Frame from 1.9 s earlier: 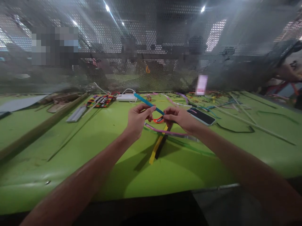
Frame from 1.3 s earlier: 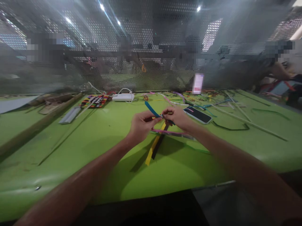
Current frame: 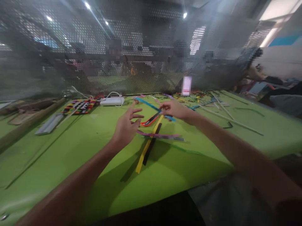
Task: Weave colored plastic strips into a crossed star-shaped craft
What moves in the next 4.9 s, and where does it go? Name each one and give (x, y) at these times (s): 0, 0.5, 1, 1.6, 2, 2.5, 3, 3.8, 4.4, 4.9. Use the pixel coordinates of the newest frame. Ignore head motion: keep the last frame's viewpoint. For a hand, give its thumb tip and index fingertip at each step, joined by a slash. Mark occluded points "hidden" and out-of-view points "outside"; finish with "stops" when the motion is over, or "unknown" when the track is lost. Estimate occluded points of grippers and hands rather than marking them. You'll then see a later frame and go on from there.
blue plastic strip: (157, 109) (172, 107) (185, 105) (185, 105) (185, 105) (185, 105) (185, 105) (185, 105) hidden hidden
purple plastic strip: (169, 97) (169, 97) (171, 83) (159, 127) (156, 141) (157, 147) (156, 148) (156, 148) (164, 113) (165, 114)
left hand: (142, 118)/(144, 109) (142, 125)/(147, 128) (147, 131)/(150, 131) (153, 128)/(158, 130) (158, 148)/(156, 149) (155, 155)/(158, 160) (149, 136)/(152, 136) (147, 135)/(151, 138) (151, 135)/(156, 133) (148, 136)/(158, 136)
right hand: (160, 112)/(160, 111) (176, 97)/(179, 97) (176, 90)/(179, 91) (159, 126)/(166, 124) (162, 132)/(166, 134) (161, 133)/(160, 140) (163, 133)/(160, 140) (161, 136)/(161, 143) (174, 112)/(173, 112) (174, 113)/(172, 115)

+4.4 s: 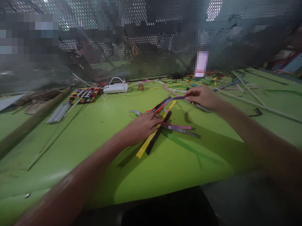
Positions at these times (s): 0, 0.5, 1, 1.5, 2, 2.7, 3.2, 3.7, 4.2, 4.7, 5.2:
purple plastic strip: (173, 99) (174, 101) (175, 101) (179, 112) (193, 110) (199, 105) (192, 104) (205, 106) (198, 126) stops
left hand: (158, 124)/(164, 123) (155, 125)/(166, 125) (151, 125)/(167, 126) (151, 120)/(165, 121) (153, 121)/(159, 122) (154, 121)/(158, 123) (149, 115)/(153, 117) (149, 113)/(151, 115) (148, 115)/(150, 117) (149, 116)/(152, 117) (144, 110)/(145, 111)
right hand: (186, 98)/(184, 98) (184, 100)/(183, 102) (183, 100)/(180, 102) (181, 105)/(179, 105) (181, 101)/(182, 99) (188, 94)/(188, 91) (186, 93)/(189, 89) (186, 98)/(186, 96) (183, 108)/(181, 108) (173, 120)/(169, 120) (172, 118)/(169, 117)

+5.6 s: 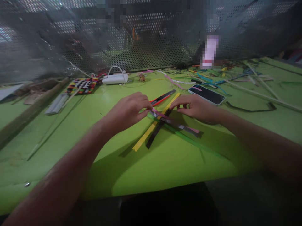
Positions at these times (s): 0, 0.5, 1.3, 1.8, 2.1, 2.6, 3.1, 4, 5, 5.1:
pink plastic strip: (171, 121) (172, 122) (171, 120) (169, 119) (171, 118) (170, 117) (175, 99) (163, 79) (167, 81) (165, 83)
gray plastic strip: (168, 121) (169, 121) (167, 121) (166, 120) (167, 119) (164, 119) (162, 119) (166, 121) stops
left hand: (149, 109)/(153, 112) (157, 115)/(163, 116) (148, 104)/(154, 107) (145, 100)/(150, 104) (146, 101)/(151, 106) (138, 95)/(146, 100) (140, 98)/(146, 102) (155, 119)/(158, 121) (158, 121)/(160, 124) (158, 123)/(160, 125)
right hand: (176, 110)/(169, 111) (177, 109)/(170, 112) (170, 115)/(171, 117) (164, 116)/(170, 114) (163, 115)/(168, 113) (158, 111)/(157, 112) (162, 88)/(160, 87) (161, 60)/(168, 59) (166, 65)/(169, 64) (163, 65)/(166, 65)

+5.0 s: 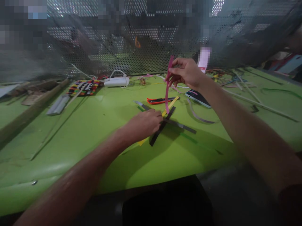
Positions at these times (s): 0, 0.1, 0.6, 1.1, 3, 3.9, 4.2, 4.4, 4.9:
purple plastic strip: (195, 116) (195, 116) (195, 116) (195, 116) (204, 113) (197, 92) (186, 97) (181, 109) (180, 111)
pink plastic strip: (168, 85) (166, 87) (166, 93) (163, 106) (166, 121) stops
left hand: (159, 122)/(160, 124) (159, 123)/(161, 125) (161, 127)/(166, 124) (162, 130)/(165, 128) (162, 128)/(167, 122) (163, 130)/(168, 123) (163, 129)/(168, 122) (163, 128)/(168, 122) (158, 119)/(164, 121)
right hand: (166, 71)/(169, 70) (164, 71)/(166, 71) (158, 77)/(163, 77) (152, 97)/(157, 96) (193, 110)/(193, 108) (198, 97)/(196, 98) (197, 99)/(189, 100) (187, 107)/(181, 109) (183, 110)/(182, 108)

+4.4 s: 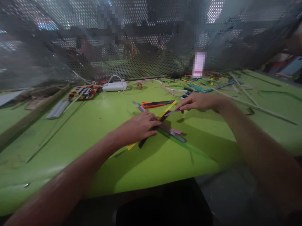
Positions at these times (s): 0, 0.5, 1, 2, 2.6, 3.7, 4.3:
purple plastic strip: (174, 112) (172, 114) (168, 114) (175, 107) (173, 114) stops
left hand: (157, 131)/(163, 125) (152, 122)/(159, 124) (139, 105)/(143, 107) (148, 114)/(154, 114) (153, 127)/(163, 128) (152, 128)/(163, 129) (153, 130)/(162, 129)
right hand: (180, 110)/(176, 112) (177, 113)/(177, 111) (176, 113)/(172, 112) (186, 103)/(183, 103) (180, 111)/(178, 112) (176, 113)/(174, 116) (179, 112)/(176, 113)

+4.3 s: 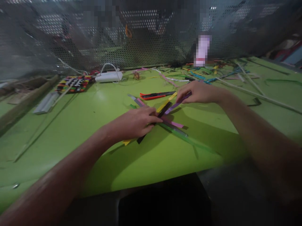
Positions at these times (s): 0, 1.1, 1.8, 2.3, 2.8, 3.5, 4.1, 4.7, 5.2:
purple plastic strip: (175, 106) (173, 110) (175, 112) (177, 115) (175, 117) (174, 120) (173, 123) (167, 128) (160, 126)
right hand: (181, 103)/(177, 105) (178, 109)/(176, 108) (179, 112)/(177, 111) (185, 113)/(180, 113) (174, 116)/(170, 120) unknown

